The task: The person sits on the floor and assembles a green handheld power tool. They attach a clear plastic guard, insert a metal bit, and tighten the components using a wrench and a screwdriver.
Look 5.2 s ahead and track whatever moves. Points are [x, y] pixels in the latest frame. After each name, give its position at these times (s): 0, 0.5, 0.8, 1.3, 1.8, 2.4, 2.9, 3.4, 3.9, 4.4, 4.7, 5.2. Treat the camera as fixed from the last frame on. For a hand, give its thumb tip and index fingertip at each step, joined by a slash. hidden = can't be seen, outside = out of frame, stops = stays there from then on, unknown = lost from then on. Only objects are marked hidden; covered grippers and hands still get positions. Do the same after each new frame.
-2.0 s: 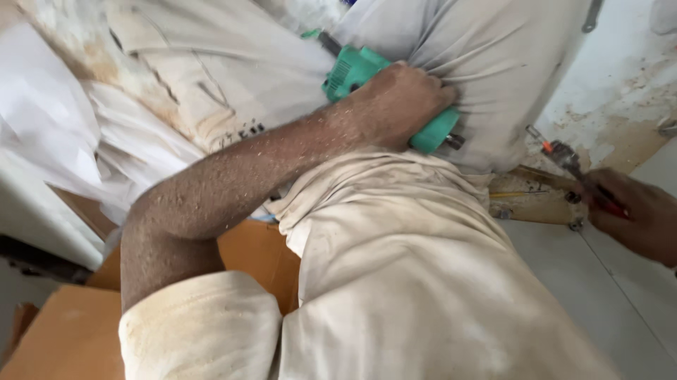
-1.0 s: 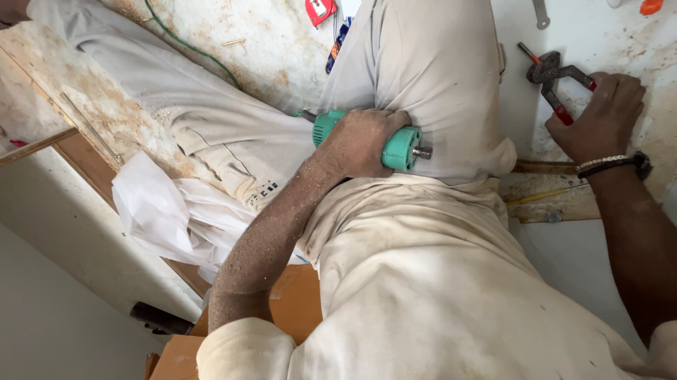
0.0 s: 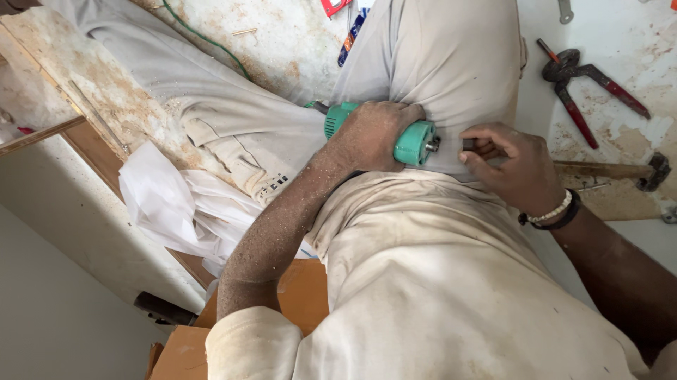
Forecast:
green trim router: [383, 133] [379, 134] [380, 133] [379, 132] [414, 130] [424, 135] [437, 131] [429, 135] [422, 133] stops
black collet nut: [469, 145] [458, 154] [458, 149] [477, 151] [541, 126] [594, 106] outside [634, 89] [573, 77] [615, 57] [620, 65] hidden
small metal collet: [433, 147] [431, 148] [433, 147] [458, 154] [524, 127] hidden hidden hidden hidden hidden hidden hidden
small plastic bit case with orange label: hidden hidden hidden hidden hidden hidden hidden hidden hidden outside [510, 59] [510, 44]
clear plastic wrapper: hidden hidden hidden hidden hidden hidden hidden hidden hidden hidden [553, 55] [579, 52]
left hand: [402, 162]/[418, 122] [403, 161]/[420, 124] [403, 161]/[417, 124] [400, 162]/[417, 124] [447, 158]/[471, 109] [464, 182]/[487, 111] [463, 148]/[462, 91] [449, 119]/[442, 76] outside outside [501, 80]/[520, 39] [541, 82]/[533, 45]
right hand: [462, 157]/[466, 136] [445, 153]/[444, 135] [441, 147]/[444, 135] [460, 163]/[455, 156] [527, 135]/[526, 128] [604, 93]/[602, 87] outside [636, 92]/[631, 95] [558, 72]/[553, 70] [590, 46]/[583, 32] [562, 49]/[562, 43] [633, 36]/[605, 60]

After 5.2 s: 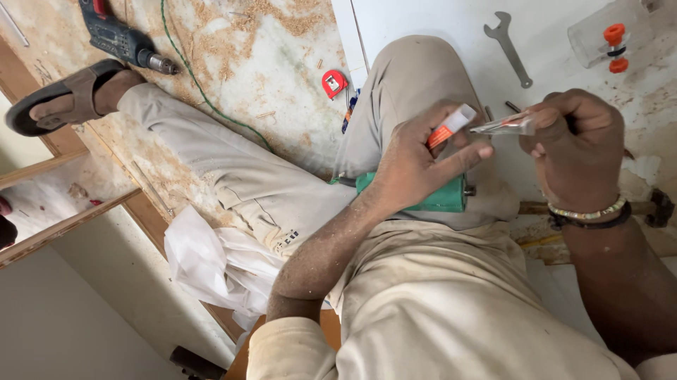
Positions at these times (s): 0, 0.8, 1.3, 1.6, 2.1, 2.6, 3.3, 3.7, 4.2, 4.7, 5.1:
small plastic bit case with orange label: [451, 126] [419, 137] [414, 140] [406, 138] [417, 153] [424, 161] [403, 154] [402, 154] [408, 161] [405, 165] [404, 157]
orange and steel router bit: [497, 126] [480, 121] [474, 123] [468, 117] hidden hidden hidden hidden hidden [476, 100] [475, 98]
clear plastic wrapper: [510, 126] [493, 129] [486, 126] [474, 120] [487, 100] [480, 101] [472, 102] [465, 106] [473, 99] [476, 101] [469, 103]
left hand: [479, 153]/[470, 125] [448, 137]/[453, 134] [445, 141]/[446, 141] [431, 140]/[429, 146] [451, 184]/[431, 151] [441, 174]/[428, 167] [425, 166]/[422, 157] [421, 165]/[409, 152] [429, 174]/[417, 155] [425, 179]/[415, 158] [428, 173]/[414, 166]
right hand: [544, 114]/[533, 129] [523, 124]/[509, 120] [518, 109]/[506, 116] [492, 124]/[487, 132] [488, 100]/[484, 108] [482, 101]/[479, 93] [469, 100]/[457, 94] [462, 106]/[452, 99] [476, 108]/[463, 107] [481, 107]/[469, 101] [468, 100]/[463, 101]

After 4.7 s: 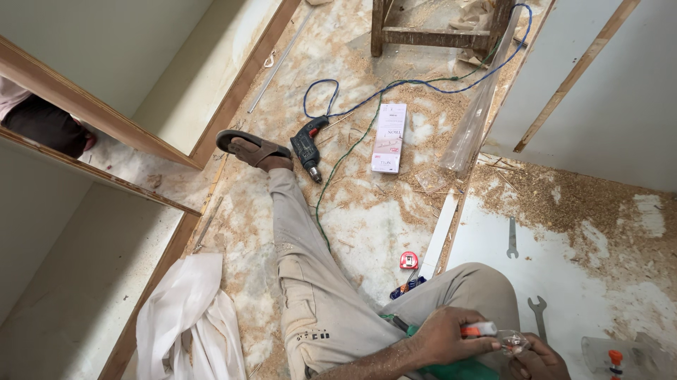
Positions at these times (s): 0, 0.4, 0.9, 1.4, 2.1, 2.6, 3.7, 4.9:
small plastic bit case with orange label: [478, 330] [477, 327] [477, 331] [477, 324] [474, 276] [484, 296] hidden [550, 290]
orange and steel router bit: [512, 341] [512, 339] [511, 337] [510, 334] [552, 335] [543, 332] outside [497, 336]
clear plastic wrapper: [512, 342] [507, 339] [506, 341] [505, 332] [498, 283] hidden hidden hidden
left hand: [493, 346]/[484, 332] [492, 346]/[477, 339] [492, 347]/[482, 340] [492, 337]/[481, 339] [492, 288]/[482, 270] [483, 302]/[492, 293] [544, 320]/[556, 303] [497, 336]/[496, 334]
right hand: [515, 348]/[505, 339] [508, 336]/[503, 335] [502, 334]/[497, 330] [510, 336]/[512, 338] [567, 334]/[559, 335] [563, 343]/[552, 341] outside outside

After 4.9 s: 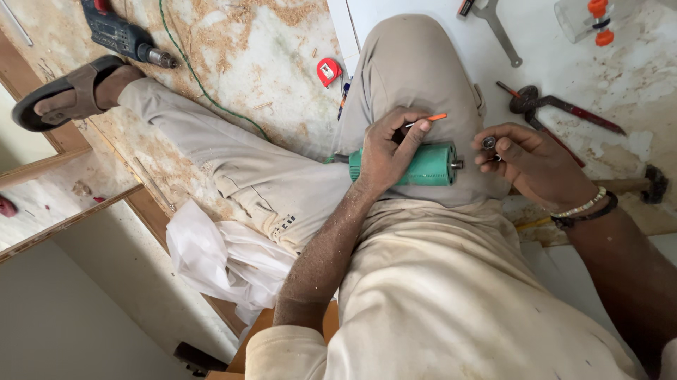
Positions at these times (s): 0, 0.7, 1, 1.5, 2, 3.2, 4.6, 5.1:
black collet nut: [490, 142] [488, 149] [481, 145] [493, 147] [496, 167] [499, 163] [548, 145] [531, 170]
small metal collet: [497, 157] [481, 139] [479, 136] [482, 147] [465, 166] [466, 163] hidden [446, 163]
orange and steel router bit: [427, 120] [432, 123] [437, 133] [435, 132] [435, 132] [442, 137] [504, 131] [470, 163]
left hand: [426, 123]/[427, 117] [429, 129]/[432, 118] [435, 138]/[439, 127] [432, 139]/[435, 128] [434, 137]/[433, 125] [441, 145]/[441, 129] [436, 148]/[450, 131] [440, 164]/[454, 148]
right hand: [504, 144]/[483, 140] [499, 155]/[482, 131] [491, 150]/[481, 131] [494, 149]/[484, 144] [474, 170]/[469, 165] [467, 167]/[471, 158] [513, 143]/[513, 135] [485, 166]/[491, 158]

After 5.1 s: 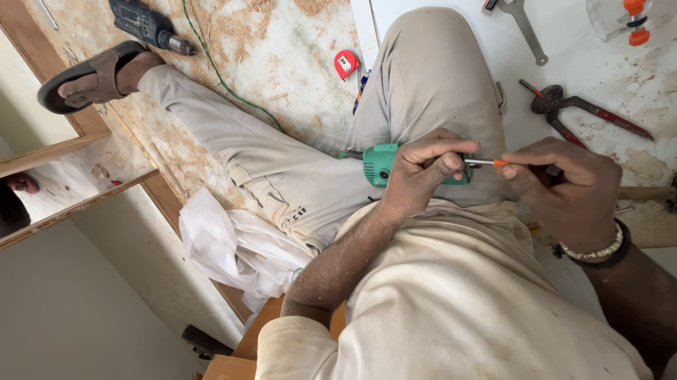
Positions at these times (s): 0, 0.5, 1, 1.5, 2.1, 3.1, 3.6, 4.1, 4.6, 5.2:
black collet nut: [552, 172] [537, 179] [531, 171] [535, 169] [526, 174] [511, 173] [540, 154] [517, 159] stops
small metal collet: [463, 161] [450, 175] [456, 178] [482, 172] [483, 162] [477, 162] stops
orange and steel router bit: [489, 163] [483, 173] [484, 173] [506, 167] [505, 163] [493, 163] [492, 162] stops
left hand: [457, 161]/[472, 146] [474, 183]/[477, 162] [484, 187]/[486, 167] [487, 187]/[485, 158] [467, 193]/[475, 144] [466, 191]/[472, 146] stops
right hand: [504, 166]/[511, 158] [501, 177]/[500, 168] [496, 175]/[493, 168] [499, 176]/[497, 165] [498, 165]/[499, 154] [486, 169]/[487, 158] [522, 164]/[515, 144] [520, 165]/[510, 152] [522, 163]/[515, 150] [517, 166]/[511, 152]

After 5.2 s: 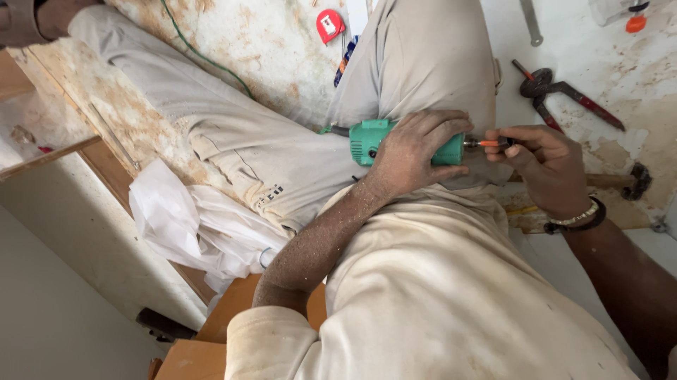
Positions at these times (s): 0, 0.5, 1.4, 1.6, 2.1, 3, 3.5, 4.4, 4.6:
black collet nut: [505, 142] [510, 143] [502, 143] [506, 142] [509, 144] [576, 136] [560, 149] [574, 152] [550, 148]
small metal collet: [473, 142] [473, 142] [472, 142] [472, 141] [472, 142] [469, 142] [475, 156] hidden hidden
orange and steel router bit: [487, 142] [488, 143] [485, 143] [486, 142] [485, 143] [529, 130] [511, 149] [520, 155] [499, 155]
left hand: [461, 175]/[468, 126] [460, 175]/[468, 123] [461, 174]/[467, 122] [461, 174]/[468, 123] [461, 175]/[468, 123] [465, 175]/[476, 128] [488, 162]/[491, 145] [469, 161]/[479, 144] [485, 169]/[488, 155]
right hand: [511, 150]/[504, 136] [515, 152]/[513, 135] [493, 153]/[497, 134] [489, 152]/[497, 133] [490, 151]/[499, 135] [538, 130]/[538, 130] [525, 148]/[524, 148] [535, 160]/[531, 154] [509, 158]/[504, 153]

